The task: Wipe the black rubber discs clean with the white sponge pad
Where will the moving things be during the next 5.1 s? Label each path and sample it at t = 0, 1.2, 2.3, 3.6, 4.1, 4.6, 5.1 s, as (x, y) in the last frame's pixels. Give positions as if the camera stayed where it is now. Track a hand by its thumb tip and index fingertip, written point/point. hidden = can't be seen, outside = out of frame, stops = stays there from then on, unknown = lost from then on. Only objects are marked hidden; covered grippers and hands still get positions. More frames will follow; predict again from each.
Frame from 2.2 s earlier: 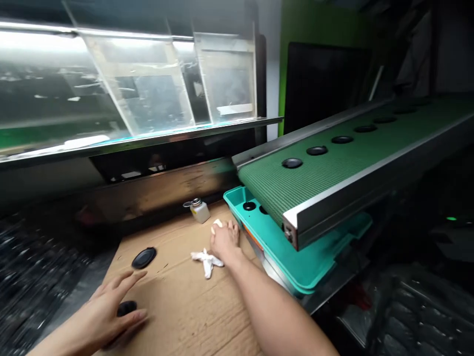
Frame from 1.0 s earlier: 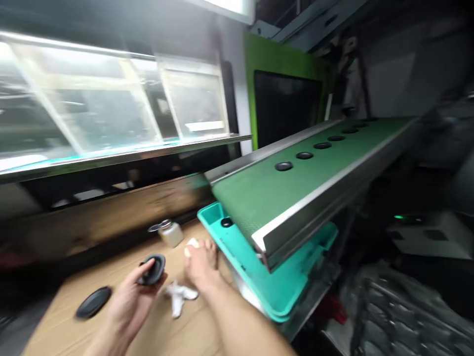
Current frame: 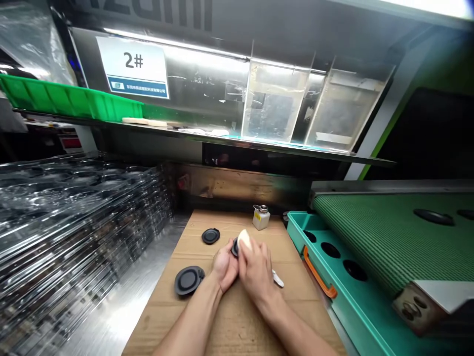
white half-round sponge pad: (244, 241) (272, 247) hidden (293, 268) stops
white twisted cloth: (277, 279) (277, 279) (264, 238) (239, 247) (235, 254) (237, 253) (237, 246)
right hand: (243, 255)/(238, 242) (274, 250)/(273, 238) (265, 237)/(261, 233) (236, 251)/(232, 248) (234, 253)/(230, 252) (238, 251)/(233, 253) (239, 251)/(234, 253)

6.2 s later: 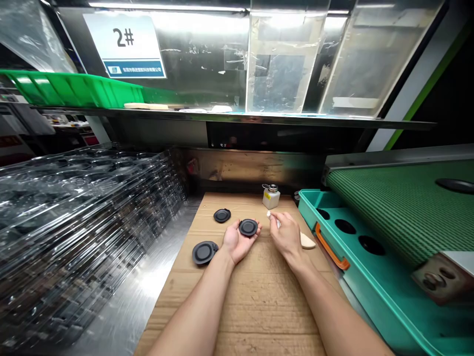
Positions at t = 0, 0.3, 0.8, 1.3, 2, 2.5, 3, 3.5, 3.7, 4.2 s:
black rubber disc: (248, 227) (247, 227) (251, 232) (250, 231) (251, 231) (250, 227) (247, 227) (257, 226) (260, 218) (260, 217)
white twisted cloth: (273, 218) (275, 217) (253, 222) hidden hidden (281, 216) (276, 222) (266, 230) (276, 247) (276, 247)
left hand: (240, 220)/(253, 218) (239, 220)/(251, 218) (252, 221)/(257, 222) (252, 222)/(256, 224) (251, 222)/(257, 224) (242, 219)/(253, 217) (239, 219)/(250, 216) (250, 215)/(255, 217) stops
right hand: (273, 217)/(269, 214) (274, 217)/(271, 214) (255, 226)/(253, 228) (253, 227)/(250, 229) (252, 228)/(250, 232) (282, 214)/(279, 216) (274, 220)/(273, 225) (256, 231)/(252, 218) (264, 219)/(258, 218) (268, 217)/(262, 217)

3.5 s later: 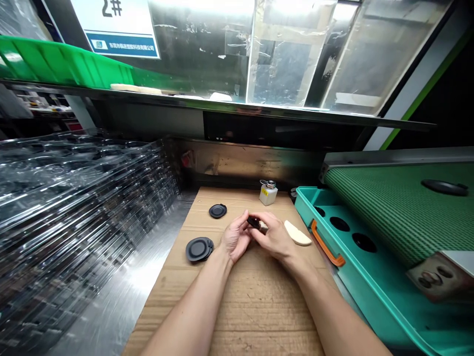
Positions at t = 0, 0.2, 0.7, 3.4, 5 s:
black rubber disc: (445, 187) (445, 187) (445, 187) (445, 187) (364, 167)
white twisted cloth: (263, 226) (273, 244) (273, 244) (274, 241) hidden
left hand: (248, 212)/(252, 214) (252, 214)/(254, 215) (251, 213)/(254, 214) (260, 224)/(256, 220) (390, 164)/(371, 163)
right hand: (254, 228)/(249, 215) (262, 216)/(256, 214) (266, 213)/(259, 214) unknown

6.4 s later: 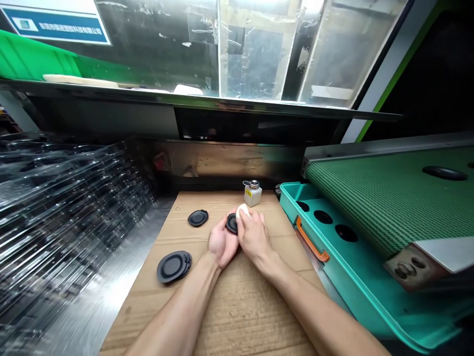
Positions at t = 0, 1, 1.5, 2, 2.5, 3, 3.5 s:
white half-round sponge pad: (242, 212) (271, 228) (271, 228) (267, 225) (264, 225) (254, 219) (237, 231)
white twisted cloth: hidden (238, 224) (228, 236) (260, 265) stops
left hand: (228, 218)/(236, 211) (228, 219)/(238, 214) (230, 221)/(239, 218) (243, 223)/(229, 207) (254, 234)/(231, 202) (221, 217)/(230, 219) (234, 223)/(244, 221)
right hand: (235, 232)/(231, 222) (243, 227)/(238, 225) (235, 239)/(230, 241) (264, 230)/(267, 222) (262, 229)/(265, 223) (254, 224)/(255, 214) (238, 235)/(237, 226)

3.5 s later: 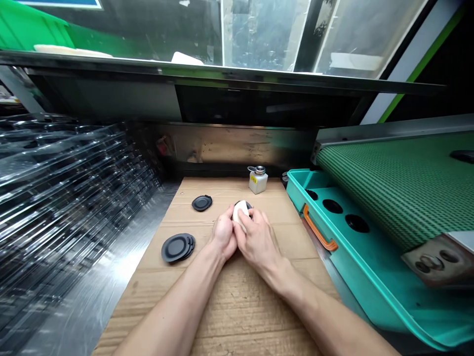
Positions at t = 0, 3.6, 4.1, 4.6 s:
white half-round sponge pad: (240, 212) (274, 212) stops
stack of black rubber discs: (178, 247) outside outside outside
left hand: (238, 204)/(247, 203) outside outside outside

